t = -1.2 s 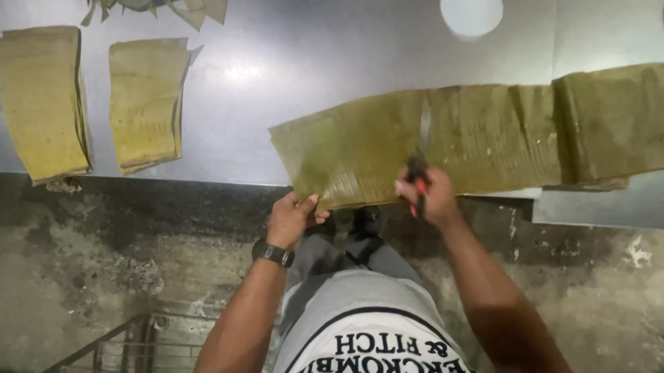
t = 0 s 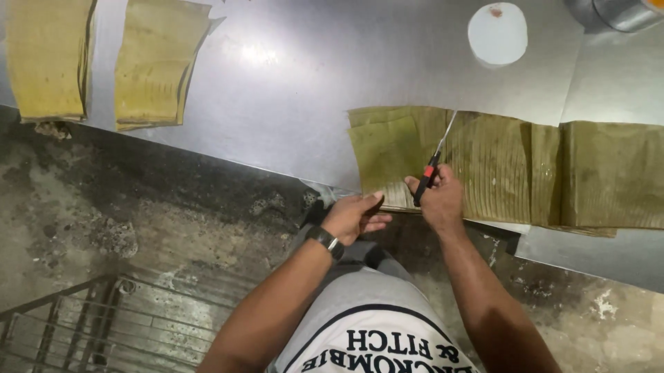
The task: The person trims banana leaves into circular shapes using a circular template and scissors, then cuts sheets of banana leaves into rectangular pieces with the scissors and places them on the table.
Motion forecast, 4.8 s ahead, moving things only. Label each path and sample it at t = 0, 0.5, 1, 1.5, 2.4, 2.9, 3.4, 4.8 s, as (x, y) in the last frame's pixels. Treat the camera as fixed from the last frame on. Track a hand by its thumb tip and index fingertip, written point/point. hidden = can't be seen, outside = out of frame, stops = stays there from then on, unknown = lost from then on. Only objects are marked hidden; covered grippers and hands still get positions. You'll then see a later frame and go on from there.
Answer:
red and black scissors: (432, 166) (469, 215) (428, 261) (442, 287) (513, 179) (506, 199) (523, 288) (473, 179)
stack of green rectangular banana leaf pieces: (386, 161) (380, 164) (376, 163) (375, 160) (449, 157) (447, 178) (439, 174) (263, 124)
left hand: (376, 194)/(380, 200) (375, 202)/(376, 203) (374, 204)/(376, 205) (362, 195)/(364, 194) (446, 201)/(443, 203) (441, 212)/(444, 217) (437, 215)/(437, 217) (281, 179)/(278, 173)
right hand: (410, 178)/(424, 177) (454, 235)/(457, 233) (426, 273)/(420, 278) (438, 292)/(439, 293) (483, 199)/(495, 194) (482, 216)/(495, 211) (521, 301)/(510, 298) (455, 196)/(477, 177)

